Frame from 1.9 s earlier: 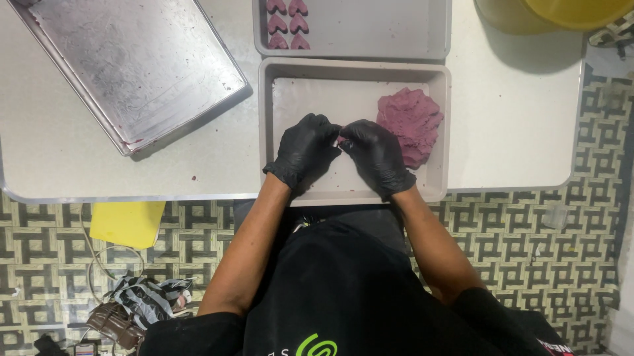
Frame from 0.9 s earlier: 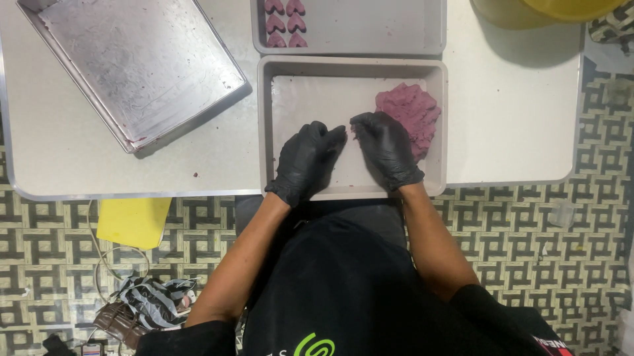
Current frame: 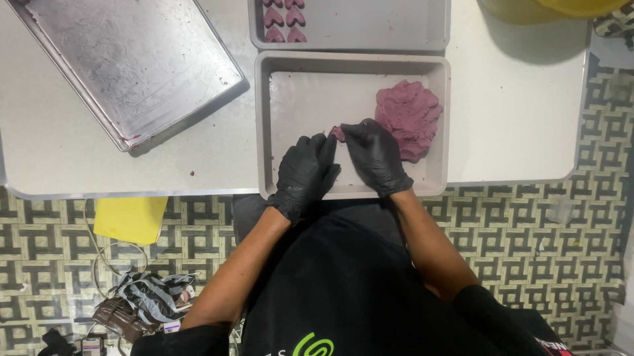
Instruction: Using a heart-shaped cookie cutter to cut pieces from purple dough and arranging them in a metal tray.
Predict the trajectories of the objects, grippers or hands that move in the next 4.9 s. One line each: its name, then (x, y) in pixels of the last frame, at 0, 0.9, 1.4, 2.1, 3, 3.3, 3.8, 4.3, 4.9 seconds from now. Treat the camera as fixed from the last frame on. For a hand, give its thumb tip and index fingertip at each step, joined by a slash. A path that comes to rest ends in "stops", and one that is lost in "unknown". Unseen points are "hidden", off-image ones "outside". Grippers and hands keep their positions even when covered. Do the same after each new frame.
small heart-shaped cookie cutter: (338, 134) (339, 136) (338, 138) (338, 137) (331, 140) (333, 131) (336, 116) hidden hidden
left hand: (335, 170)/(336, 138) (340, 176)/(336, 142) (340, 176)/(336, 142) (340, 178)/(336, 140) (356, 180)/(341, 156) (356, 179)/(338, 144) (351, 178)/(336, 141) (350, 177)/(332, 138) (342, 179)/(321, 144)
right hand: (346, 137)/(340, 129) (347, 138)/(339, 127) (347, 139)/(338, 128) (353, 154)/(348, 139) (333, 137)/(325, 136) (328, 141)/(323, 135) (337, 125)/(333, 118) (347, 136)/(340, 127) (349, 149)/(336, 134)

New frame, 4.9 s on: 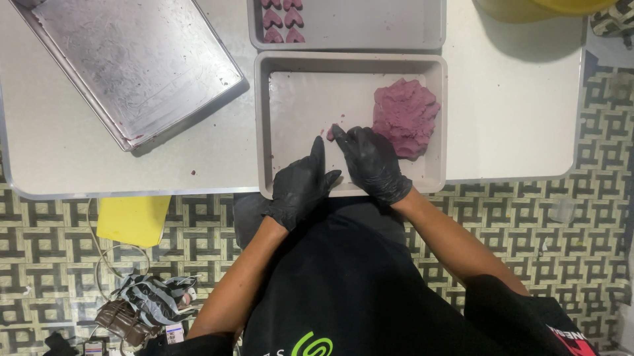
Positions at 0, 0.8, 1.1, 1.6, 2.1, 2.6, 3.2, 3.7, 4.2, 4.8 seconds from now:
left hand: (340, 175)/(319, 141) (344, 164)/(311, 140) (345, 173)/(317, 128) (346, 177)/(323, 137) (347, 176)/(319, 135) (347, 176)/(325, 141) (344, 176)/(324, 132) (330, 157)/(332, 121) (335, 160)/(331, 127) (338, 170)/(331, 125)
right hand: (347, 146)/(334, 131) (340, 147)/(341, 135) (348, 139)/(346, 124) (336, 134)/(326, 132) (340, 140)/(340, 133) (349, 142)/(334, 133) (355, 140)/(336, 133) (339, 141)/(340, 130) (344, 132)/(345, 129) (346, 142)/(350, 143)

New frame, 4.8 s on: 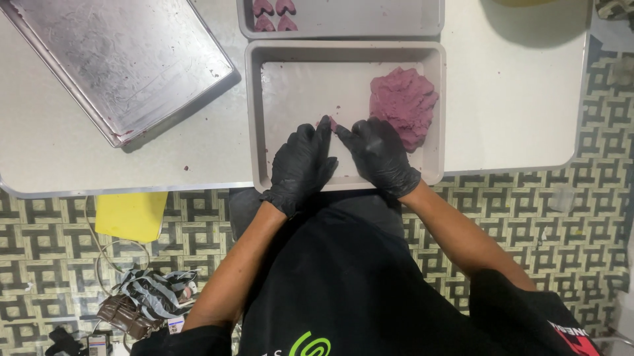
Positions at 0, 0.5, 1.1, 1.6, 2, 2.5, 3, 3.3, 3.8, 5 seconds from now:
left hand: (335, 164)/(326, 118) (335, 164)/(321, 123) (318, 153)/(304, 118) (326, 157)/(314, 125) (341, 169)/(326, 126) (345, 170)/(324, 126) (343, 169)/(324, 127) (344, 171)/(324, 126) (326, 157)/(306, 114) (336, 140)/(325, 109)
right hand: (342, 136)/(347, 137) (333, 127)/(346, 123) (334, 135)/(326, 122) (353, 131)/(334, 111) (343, 122)/(329, 118) (341, 128)/(349, 131) (345, 140)/(353, 131) (338, 146)/(352, 142) (352, 140)/(323, 127) (338, 137)/(345, 118)

